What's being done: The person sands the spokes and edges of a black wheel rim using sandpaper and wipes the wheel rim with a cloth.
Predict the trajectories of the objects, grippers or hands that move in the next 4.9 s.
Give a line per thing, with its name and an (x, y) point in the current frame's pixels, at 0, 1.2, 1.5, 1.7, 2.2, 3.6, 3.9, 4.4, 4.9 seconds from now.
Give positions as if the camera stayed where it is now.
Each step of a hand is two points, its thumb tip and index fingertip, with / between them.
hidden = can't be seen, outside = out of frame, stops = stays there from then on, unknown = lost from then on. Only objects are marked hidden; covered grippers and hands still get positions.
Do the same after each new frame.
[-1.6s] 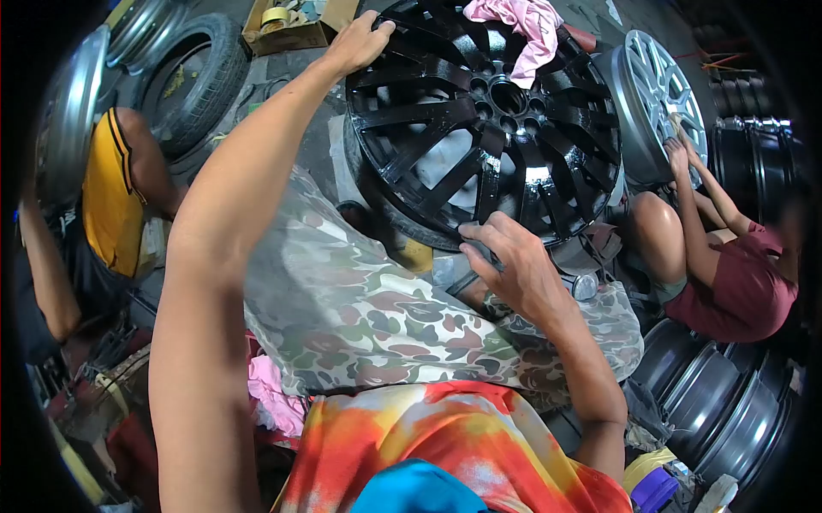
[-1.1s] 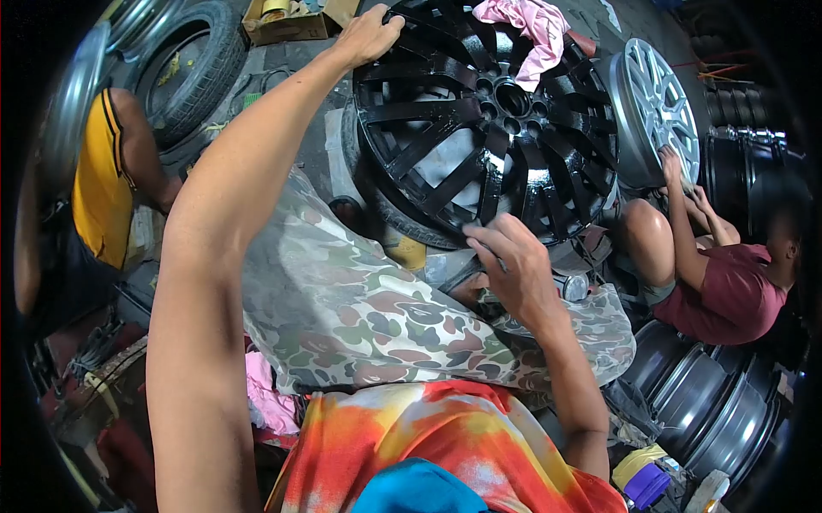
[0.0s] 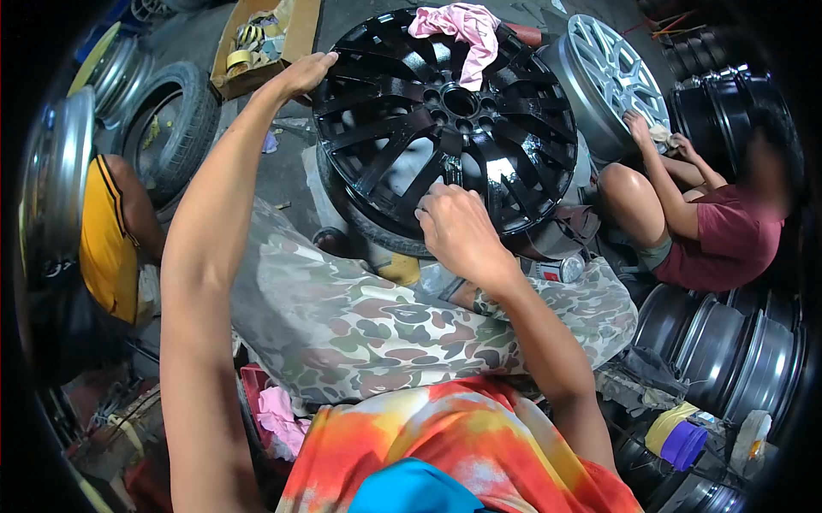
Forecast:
small dark sandpaper piece: hidden (494, 224) (480, 220) (472, 218) (503, 223) (521, 215) (480, 226) (479, 222) (519, 217)
left hand: (337, 52)/(329, 62) (425, 244)/(432, 223) (427, 236)/(428, 222) (435, 237)/(431, 222) (436, 221)/(430, 214) (443, 174)/(435, 164) (465, 216)/(463, 202) (464, 222)/(463, 209) (470, 209)/(466, 196)
right hand: (424, 212)/(428, 218) (500, 228)/(512, 228) (486, 239)/(485, 222) (478, 233)/(475, 222) (515, 217)/(510, 210) (528, 217)/(527, 211) (483, 253)/(487, 237) (478, 234)/(484, 211) (519, 234)/(521, 217)

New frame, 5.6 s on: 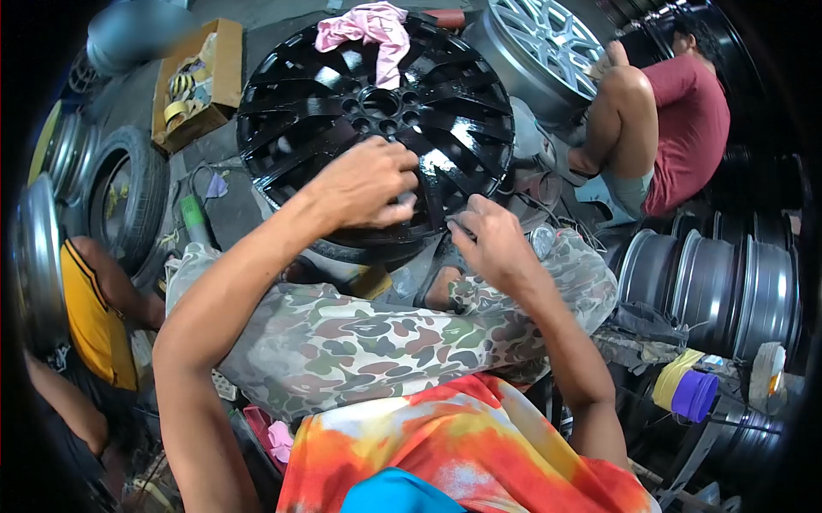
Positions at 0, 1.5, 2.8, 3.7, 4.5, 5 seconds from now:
pink cloth: (376, 32) (395, 91) (368, 112) (403, 115) (432, 138) (479, 137)
glossy black wheel rim: (376, 123) (376, 123) (376, 123) (393, 142) (400, 142) (400, 143)
left hand: (407, 201)/(397, 185) (387, 41)/(389, 50) outside (282, 76)/(267, 92) (288, 73)/(280, 93) (290, 72)/(281, 93)
right hand: (456, 224)/(468, 226) (531, 164)/(537, 161) (434, 275)/(415, 213) (365, 124)/(376, 110) (431, 144)/(428, 123) (483, 126)/(483, 101)

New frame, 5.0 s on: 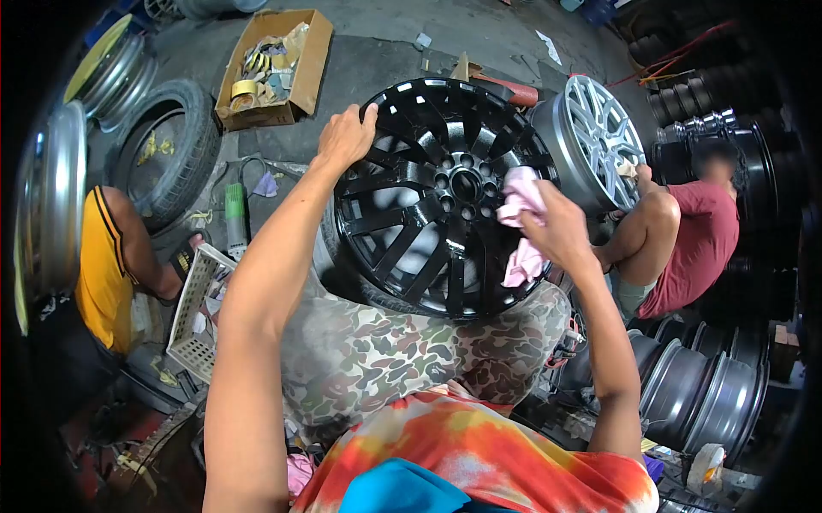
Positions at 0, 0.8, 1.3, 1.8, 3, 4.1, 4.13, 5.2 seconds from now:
pink cloth: (521, 218) (519, 237) (506, 230) (481, 243) (478, 210) (486, 196) (484, 186) (442, 190)
left hand: (375, 103)/(357, 116) (447, 186)/(447, 182) (446, 165)/(447, 170) (393, 108)/(392, 108) (372, 103)/(354, 117) stops
right hand: (527, 210)/(534, 188) (510, 218)/(515, 190) (489, 191)/(489, 176) (458, 200)/(465, 185) (469, 182)/(469, 164) (485, 143)/(495, 127) (476, 139)/(489, 127) (442, 159)/(447, 133)

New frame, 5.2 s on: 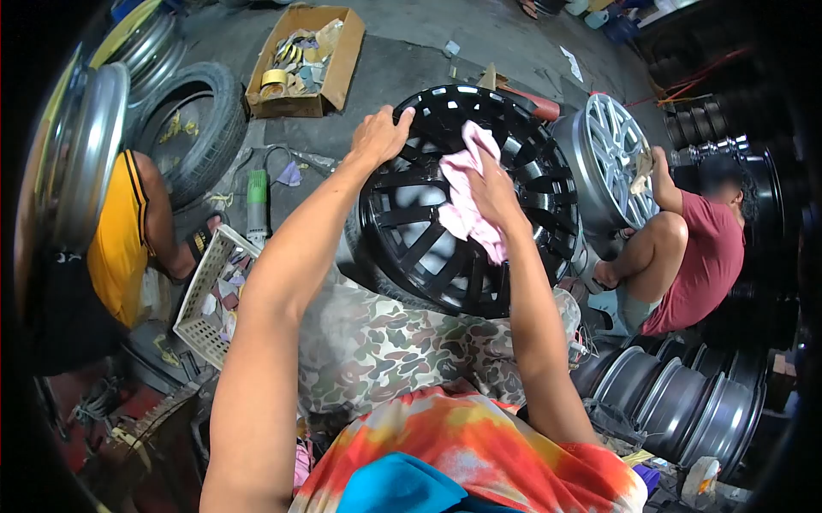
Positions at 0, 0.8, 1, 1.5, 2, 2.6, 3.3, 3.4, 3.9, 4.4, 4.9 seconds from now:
pink cloth: (467, 195) (478, 220) (500, 229) (508, 236) (513, 227) (528, 242) (524, 248) (514, 248) (530, 218) (518, 218) (493, 258)
glossy black wheel rim: (469, 199) (469, 199) (471, 199) (472, 199) (474, 199) (470, 198) (469, 198) (471, 200) (488, 203) stops
left hand: (411, 106)/(389, 115) (412, 106)/(389, 114) (413, 106)/(391, 115) (413, 105)/(391, 113) (412, 104)/(391, 113) (404, 103)/(384, 111) (404, 104)/(383, 110) (404, 112)/(381, 110) (332, 362)/(302, 327) (331, 387)/(306, 383) (288, 310)/(284, 315)
right hand: (470, 166)/(476, 141) (477, 194)/(469, 169) (504, 201)/(497, 186) (511, 210)/(505, 192) (528, 198)/(521, 190) (555, 224)/(559, 219) (547, 216)/(557, 213) (525, 212)/(542, 212) (557, 182)/(570, 186) (537, 189)/(547, 187) (483, 270)/(487, 263)

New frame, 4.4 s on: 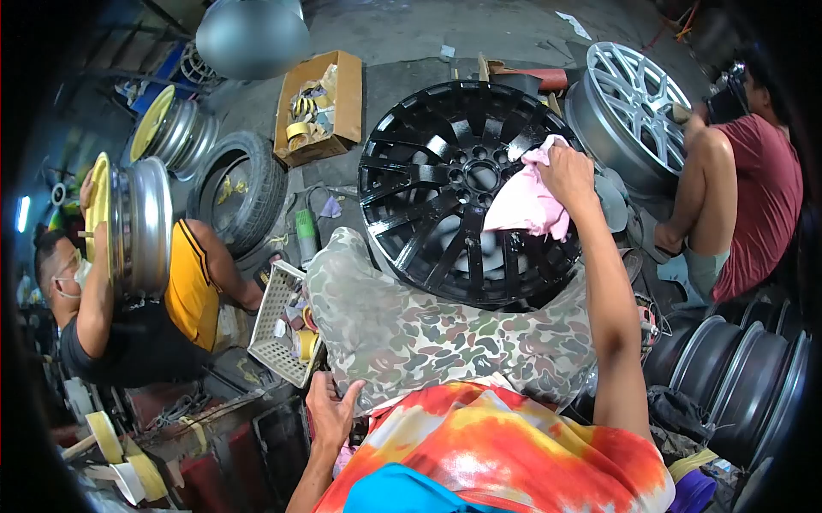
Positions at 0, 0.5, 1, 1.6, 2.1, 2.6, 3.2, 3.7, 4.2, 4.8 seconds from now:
pink cloth: (528, 196) (490, 242) (476, 285) (435, 209) (686, 342) (496, 285) (494, 285) (535, 202) (501, 236) (485, 296)
glossy black wheel rim: (474, 190) (474, 190) (474, 190) (474, 190) (474, 190) (470, 195) (459, 198) stops
left hand: (361, 382)/(337, 379) (294, 312)/(294, 316) (465, 306)/(468, 291) (308, 167)/(387, 140) (377, 173)/(379, 188) (389, 170)/(385, 172) (379, 180)/(375, 182) (384, 170)/(379, 172) (376, 176)/(373, 177) (389, 175)/(382, 176)
right hand: (537, 161)/(549, 155) (480, 256)/(487, 248) (514, 216)/(510, 188) (523, 269)/(515, 227) (652, 347)/(664, 306) (431, 305)/(463, 292) (479, 316)/(478, 297) (517, 223)/(503, 194) (464, 216)/(476, 202) (425, 285)/(438, 278)

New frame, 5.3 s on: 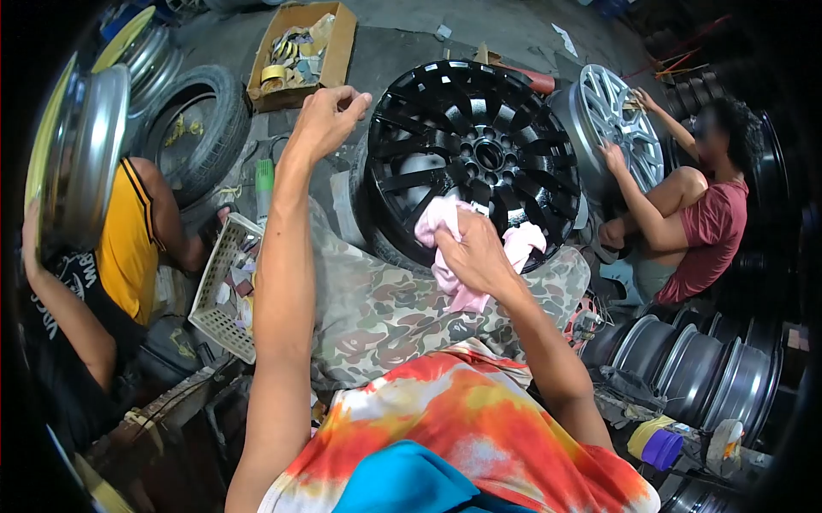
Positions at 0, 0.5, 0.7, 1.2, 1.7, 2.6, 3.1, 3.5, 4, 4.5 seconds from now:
pink cloth: (465, 250) (454, 251) (440, 238) (476, 223) (439, 219) (436, 201) (515, 289) (506, 274) (510, 250) (528, 278)
left hand: (368, 94)/(359, 106) (371, 95)/(362, 105) (376, 98)/(366, 106) (363, 108)/(355, 114) (369, 110)/(358, 117) (383, 120)/(372, 122) (429, 150)/(423, 116) (444, 150)/(436, 125) (445, 133)/(422, 117) (419, 111)/(398, 108)
right hand: (431, 233)/(434, 232) (401, 239)/(406, 227) (411, 206)/(417, 196) (464, 170)/(453, 159) (398, 195)/(400, 190) (379, 176)/(383, 166) (520, 308)/(521, 294) (500, 284)/(500, 271) (494, 231)/(497, 231) (522, 298)/(523, 277)

